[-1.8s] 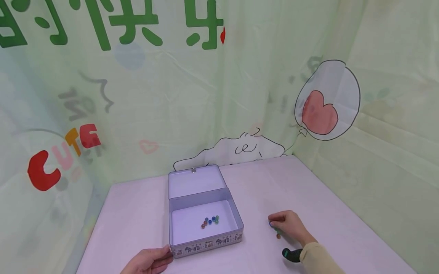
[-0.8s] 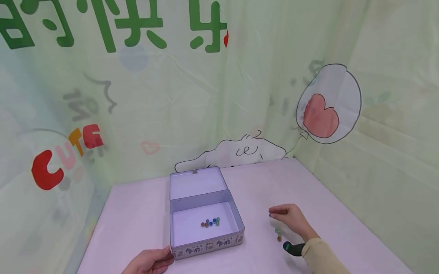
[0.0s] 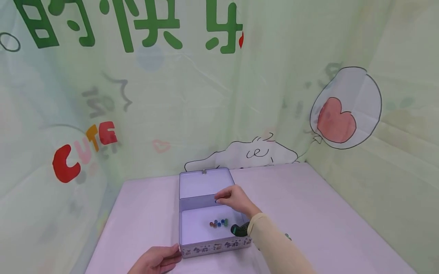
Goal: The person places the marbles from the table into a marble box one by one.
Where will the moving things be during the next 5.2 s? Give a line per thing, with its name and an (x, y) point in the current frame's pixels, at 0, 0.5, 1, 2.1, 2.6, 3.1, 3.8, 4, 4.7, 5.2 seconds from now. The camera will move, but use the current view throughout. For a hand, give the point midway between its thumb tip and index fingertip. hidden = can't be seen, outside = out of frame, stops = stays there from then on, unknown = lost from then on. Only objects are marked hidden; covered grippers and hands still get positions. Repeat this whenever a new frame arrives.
blue marble: (216, 201) (207, 204) (211, 228) stops
green glass marble: (287, 235) (287, 235) (287, 235) (287, 235) (287, 235) (285, 233) (271, 208) (250, 202) (206, 203) (208, 229)
right hand: (226, 200) (217, 203) (218, 203) (296, 208) (295, 230) (293, 233) (280, 207) (260, 201) (217, 202) (214, 205)

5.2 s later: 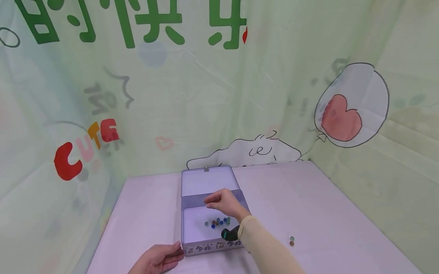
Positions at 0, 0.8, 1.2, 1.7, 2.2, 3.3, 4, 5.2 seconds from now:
green glass marble: (292, 238) (292, 238) (292, 238) (292, 238) (291, 238) (240, 198) (202, 201) (219, 227)
right hand: (216, 204) (269, 202) (297, 208) (298, 234) (301, 238) (251, 199) (213, 202) (264, 199)

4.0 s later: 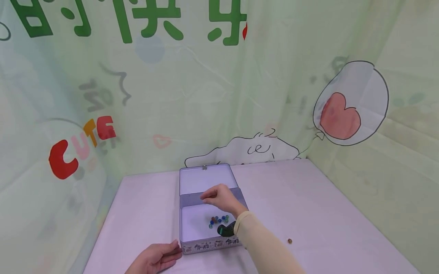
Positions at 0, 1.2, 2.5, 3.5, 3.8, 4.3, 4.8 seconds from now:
green glass marble: (202, 200) (221, 226) stops
amber marble: (289, 241) hidden (289, 241) (290, 230) (283, 219) (239, 195) (227, 194)
right hand: (212, 200) (264, 197) (299, 240) (300, 231) (293, 219) (250, 195) (238, 194)

